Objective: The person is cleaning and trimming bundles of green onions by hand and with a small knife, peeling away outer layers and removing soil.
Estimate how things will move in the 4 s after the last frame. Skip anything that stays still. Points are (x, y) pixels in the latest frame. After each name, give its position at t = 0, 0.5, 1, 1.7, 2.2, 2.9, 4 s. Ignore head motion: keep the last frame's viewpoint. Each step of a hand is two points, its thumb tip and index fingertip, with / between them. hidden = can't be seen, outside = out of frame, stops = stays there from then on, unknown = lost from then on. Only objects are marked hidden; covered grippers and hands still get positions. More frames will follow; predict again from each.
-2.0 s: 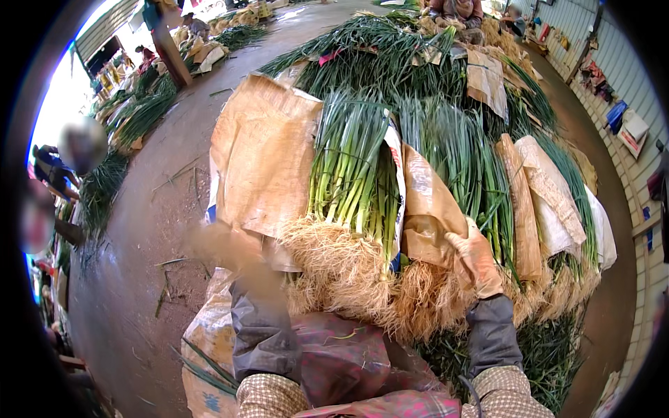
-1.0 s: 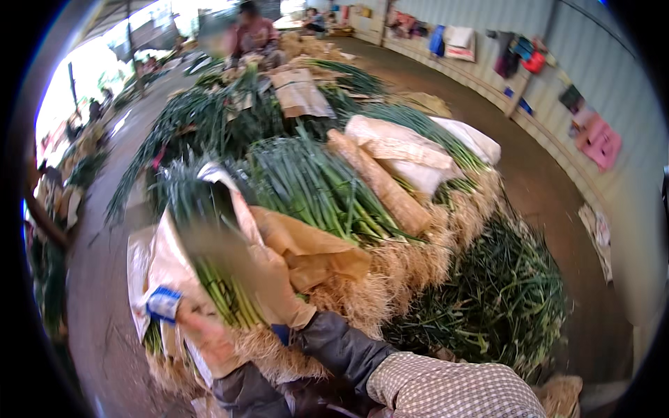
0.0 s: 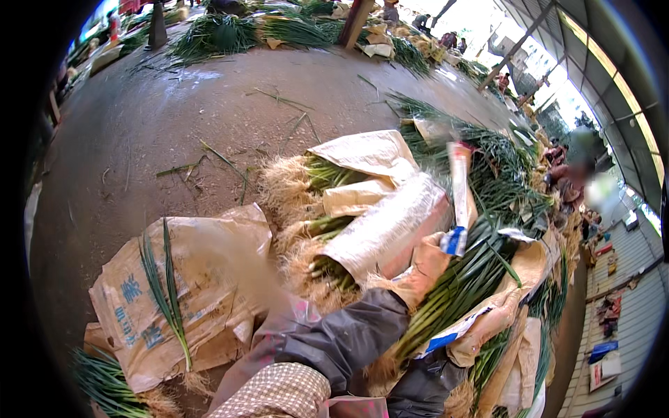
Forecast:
green onion bundle wrapped in a tan printed sack: (465, 282) (409, 135) (331, 171) (355, 168) (364, 163) (367, 168) hidden
white woven sack with a red stripe: (387, 230) (387, 230) (387, 230) (387, 230) (387, 230) (395, 229) (325, 166)
tan sack with a white corner: (473, 325) (473, 325) (473, 325) (473, 325) (473, 325) (442, 283) (477, 299)
left hand: (457, 243)/(457, 244) (419, 126)/(419, 121) (334, 161)/(334, 161) (338, 167)/(337, 155) (336, 195)/(335, 175) (357, 231)/(374, 211) (465, 323)/(478, 302)
right hand: (517, 289)/(510, 282) (436, 157)/(464, 137) (338, 165)/(341, 166) (329, 165)/(327, 165) (360, 249)/(381, 234) (417, 314)/(443, 299) (459, 374)/(478, 381)

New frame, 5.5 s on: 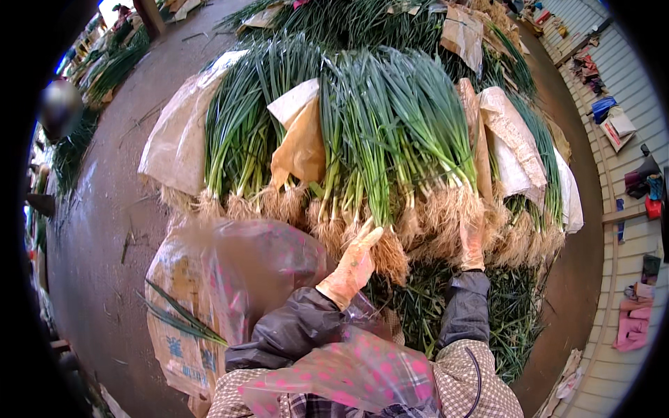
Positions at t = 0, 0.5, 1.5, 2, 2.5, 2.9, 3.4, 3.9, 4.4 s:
small bunch of thin green onions: (376, 193) (357, 205) (410, 207) (392, 206) (430, 201) (620, 218) (515, 344) (495, 331) (495, 331)
bunch of thick white-stemmed green onions: hidden hidden hidden (375, 199) (335, 186) (342, 165) (363, 191) (355, 196) (347, 196)
left hand: (375, 230)/(378, 217) (368, 259)/(372, 244) (397, 251)/(408, 248) (396, 257)/(400, 251) (358, 233)/(366, 234) (353, 230)/(365, 232) (368, 259)/(384, 255) (365, 280)/(362, 287) (358, 268)/(379, 276)
right hand: (452, 208)/(464, 204) (449, 231)/(466, 211) (419, 233)/(410, 224) (390, 249)/(384, 248) (450, 251)/(447, 252) (620, 325)/(624, 326) (446, 346)/(453, 343) (343, 253)/(351, 252) (414, 302)/(412, 298)

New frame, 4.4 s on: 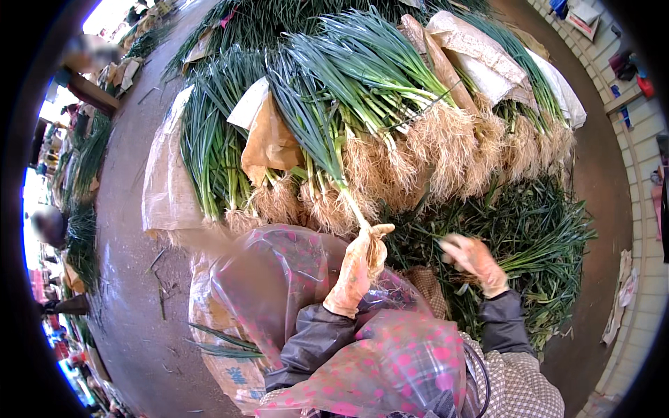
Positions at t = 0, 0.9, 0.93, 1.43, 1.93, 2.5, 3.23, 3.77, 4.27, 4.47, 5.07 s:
bunch of thick white-stemmed green onions: (329, 162) (363, 159) (361, 160) (340, 159) (309, 154) (335, 181) (339, 163) (340, 165) (334, 169) (325, 165) (344, 175)
left hand: (367, 229)/(393, 230) (398, 235)/(400, 219) (398, 234)/(399, 218) (365, 236)/(363, 216) (344, 220)/(357, 213) (370, 244)/(373, 231) (374, 234)/(371, 218) (373, 229)/(378, 220) (372, 239)/(388, 220) (370, 234)/(383, 216) (379, 239)/(392, 234)
right hand: (441, 247)/(440, 244) (473, 245)/(477, 240) (462, 245)/(474, 231) (369, 306)/(367, 302) (391, 192)/(384, 191) (383, 213)/(379, 209) (367, 205)/(373, 204) (367, 217)/(370, 208) (443, 125)/(459, 115) (437, 127)/(452, 131) (370, 163)/(362, 178)

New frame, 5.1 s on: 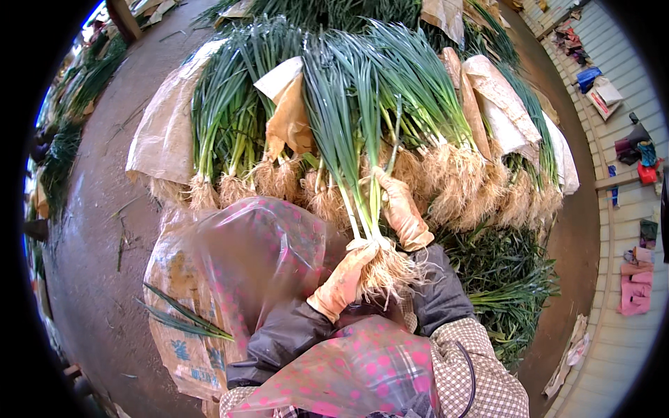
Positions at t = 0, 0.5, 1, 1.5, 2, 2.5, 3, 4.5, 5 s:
left hand: (374, 247)/(387, 245) (354, 239)/(363, 233) (388, 247)/(392, 241) (369, 240)/(379, 230) (385, 246)/(384, 238) (378, 245)/(376, 225) (360, 241)/(373, 230) (385, 232)/(387, 228) (367, 242)/(369, 233)
right hand: (383, 174)/(369, 185) (461, 250)/(460, 255) (388, 198)/(388, 205) (399, 260)/(395, 265) (366, 229)/(364, 210) (383, 236)/(383, 215) (387, 246)/(386, 231) (388, 210)/(388, 207) (389, 192)/(383, 197)

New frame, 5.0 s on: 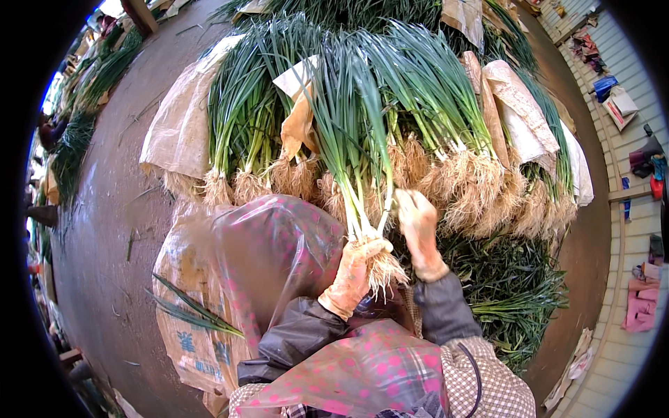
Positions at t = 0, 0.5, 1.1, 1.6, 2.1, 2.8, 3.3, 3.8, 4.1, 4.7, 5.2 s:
bunch of thick white-stemmed green onions: (358, 178) (366, 181) (366, 181) (371, 170) (363, 174) (380, 195) (370, 186) (374, 191) (372, 187) (380, 191) (374, 171)
left hand: (379, 245)/(381, 236) (379, 245)/(390, 236) (405, 260)/(410, 251) (393, 230)/(404, 224) (382, 232)/(390, 226) (415, 264)/(418, 259) (404, 253)/(406, 247) (406, 254)/(410, 251) (401, 255)/(407, 250) (405, 270)/(424, 248) (400, 254)/(405, 252)
right hand: (403, 195)/(397, 200) (403, 215)/(390, 224) (458, 222)/(467, 213) (409, 225)/(413, 229) (400, 203)/(399, 201) (418, 213)/(432, 219) (428, 258)/(423, 255) (445, 280)/(440, 277) (401, 255)/(394, 240) (469, 351)/(477, 349) (436, 172)/(449, 170)

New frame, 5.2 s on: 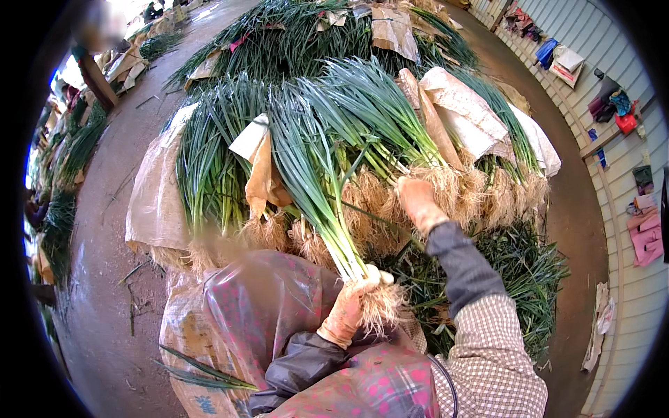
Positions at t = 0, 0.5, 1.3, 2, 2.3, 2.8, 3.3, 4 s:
bunch of thick white-stemmed green onions: (327, 214) (322, 221) (297, 225) (316, 229) (323, 220) (336, 229) (327, 223) (324, 226)
left hand: (370, 281)/(375, 279) (365, 288)/(367, 284) (344, 310)/(349, 288) (355, 297)/(360, 284) (371, 281)/(372, 271) (379, 283)/(381, 273) (364, 272)/(367, 264) (360, 279)/(359, 272)
right hand: (391, 196)/(403, 191) (370, 229)/(360, 226) (392, 130)/(399, 100) (431, 188)/(443, 170) (430, 194)/(432, 189) (364, 216)/(366, 211) (451, 282)/(443, 293) (385, 327)/(382, 328)

